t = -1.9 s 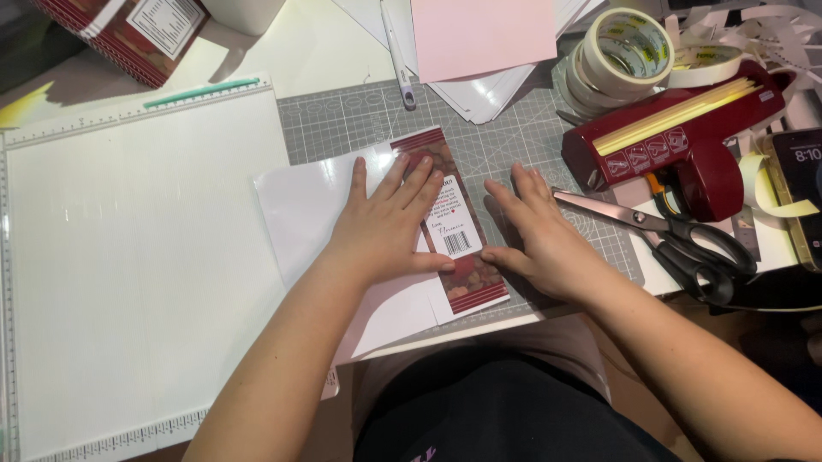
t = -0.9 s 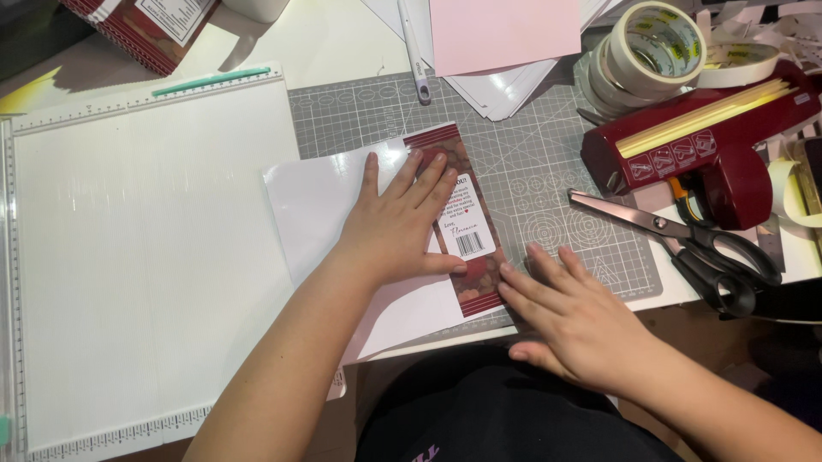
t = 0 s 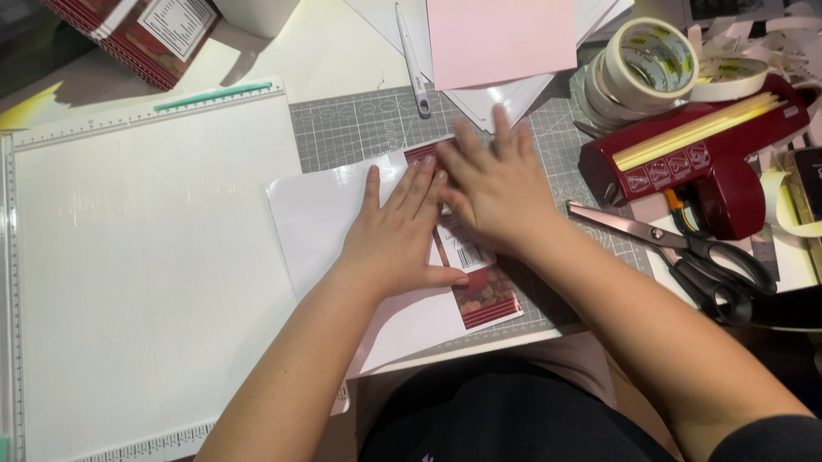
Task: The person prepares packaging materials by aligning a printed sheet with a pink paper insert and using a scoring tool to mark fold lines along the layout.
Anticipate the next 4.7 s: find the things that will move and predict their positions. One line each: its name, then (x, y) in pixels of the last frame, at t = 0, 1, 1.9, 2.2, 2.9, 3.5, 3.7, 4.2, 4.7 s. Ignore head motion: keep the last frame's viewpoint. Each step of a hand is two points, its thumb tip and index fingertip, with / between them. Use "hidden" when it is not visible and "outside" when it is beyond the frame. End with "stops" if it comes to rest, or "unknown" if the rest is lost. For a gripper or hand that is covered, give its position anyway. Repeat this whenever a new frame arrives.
red and white printed wrapper sheet: (398, 255) (398, 255) (394, 258) (394, 255) (391, 258) (422, 248) (422, 249) (456, 234) (466, 234)
left hand: (473, 281)/(443, 179) (474, 280)/(445, 176) (522, 294)/(509, 236) (496, 224)/(484, 171) (303, 235)/(250, 210) (351, 253)/(292, 215) (360, 297)/(313, 254) (444, 262)/(439, 209) (473, 281)/(463, 219)
right hand: (435, 193)/(446, 141) (515, 291)/(493, 249) (519, 351)/(506, 318) (516, 351)/(504, 316) (479, 325)/(463, 289) (471, 339)/(453, 297) (461, 321)/(441, 282) (460, 299)/(436, 276) (466, 210)/(461, 180)

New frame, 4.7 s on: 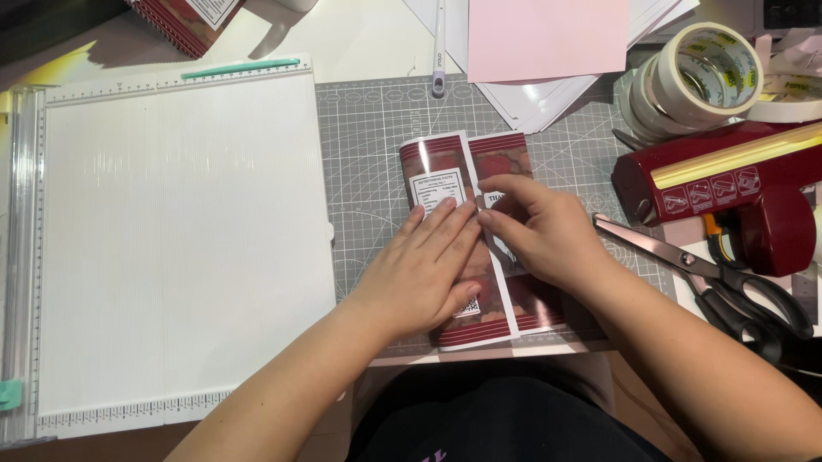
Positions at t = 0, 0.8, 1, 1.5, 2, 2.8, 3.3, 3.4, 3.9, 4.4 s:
left hand: (483, 287)/(480, 222) (460, 254)/(427, 185) (434, 215)/(417, 162) (424, 215)/(417, 168) (406, 206)/(411, 180) (426, 229)/(404, 165) (444, 332)/(418, 239) (445, 345)/(421, 252) (447, 315)/(440, 238) (453, 321)/(442, 233)
right hand: (484, 213)/(483, 181) (470, 217)/(462, 182) (470, 220)/(462, 187) (473, 218)/(462, 175) (477, 216)/(461, 175) (470, 217)/(461, 175) (468, 217)/(460, 176) (469, 217)/(461, 175) (467, 231)/(474, 199) (511, 325)/(495, 251)

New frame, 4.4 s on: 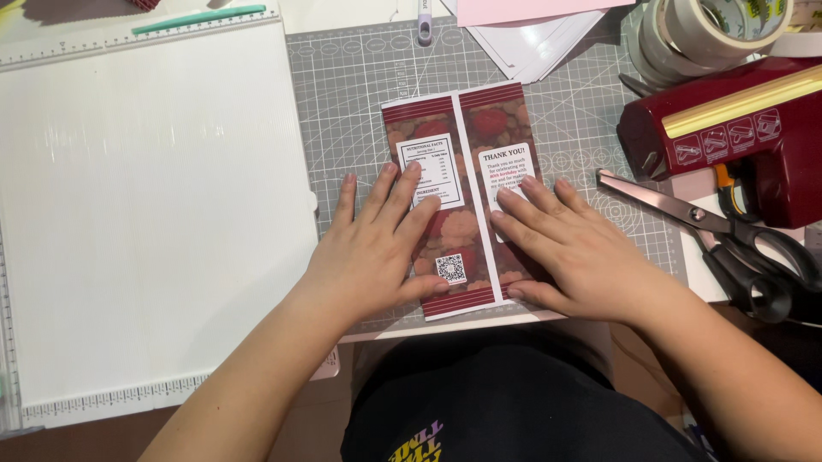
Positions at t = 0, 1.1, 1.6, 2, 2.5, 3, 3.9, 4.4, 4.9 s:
left hand: (449, 287)/(435, 195) (477, 304)/(476, 216) (478, 306)/(478, 218) (478, 308)/(479, 218) (477, 305)/(484, 224) (479, 304)/(483, 222) (436, 172)/(458, 129) (398, 75)/(414, 17) (467, 156)/(465, 104)
right hand: (510, 289)/(492, 211) (502, 277)/(493, 206) (502, 244)/(490, 171) (490, 233)/(486, 166) (490, 233)/(488, 164) (490, 235)/(487, 169) (489, 260)/(479, 229) (489, 259)/(480, 228) (491, 250)/(480, 222)

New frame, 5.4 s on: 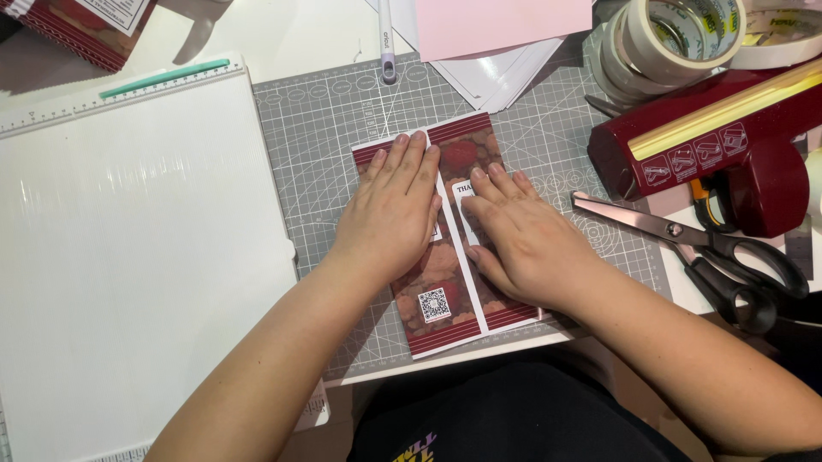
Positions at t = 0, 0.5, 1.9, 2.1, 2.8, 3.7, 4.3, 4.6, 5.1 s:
left hand: (440, 197)/(434, 149) (467, 239)/(442, 153) (494, 313)/(455, 219) (495, 309)/(454, 218) (494, 308)/(455, 218) (496, 312)/(477, 234) (495, 311)/(469, 229) stops
right hand: (469, 250)/(464, 199) (464, 201)/(458, 146) (506, 303)/(518, 241) (513, 324)/(512, 268) (507, 349)/(508, 305) (508, 347)/(504, 302) (475, 200)/(475, 145) (467, 167)/(482, 103) (523, 309)/(525, 248)

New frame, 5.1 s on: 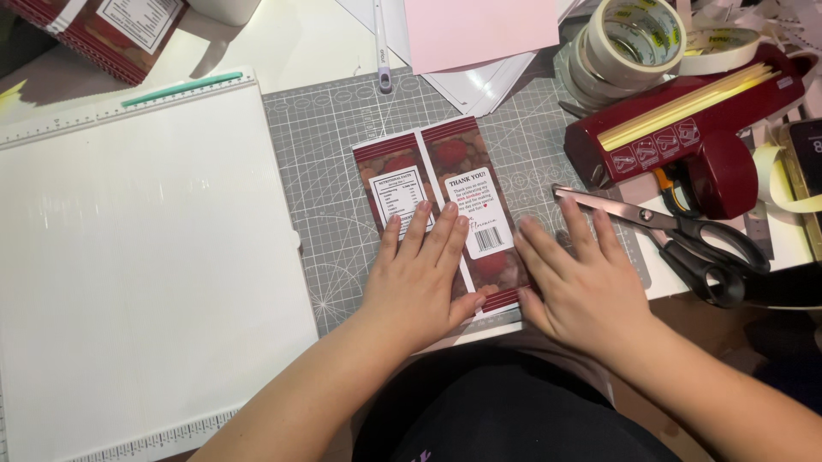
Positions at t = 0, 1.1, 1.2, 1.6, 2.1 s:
left hand: (490, 293)/(463, 218) (462, 302)/(441, 224) (459, 307)/(442, 227) (393, 219)/(383, 163) (371, 132)/(361, 105)
right hand: (516, 291)/(515, 234) (487, 350)/(465, 313) (478, 352)/(452, 322) (480, 359)/(455, 320) (483, 352)/(459, 318)

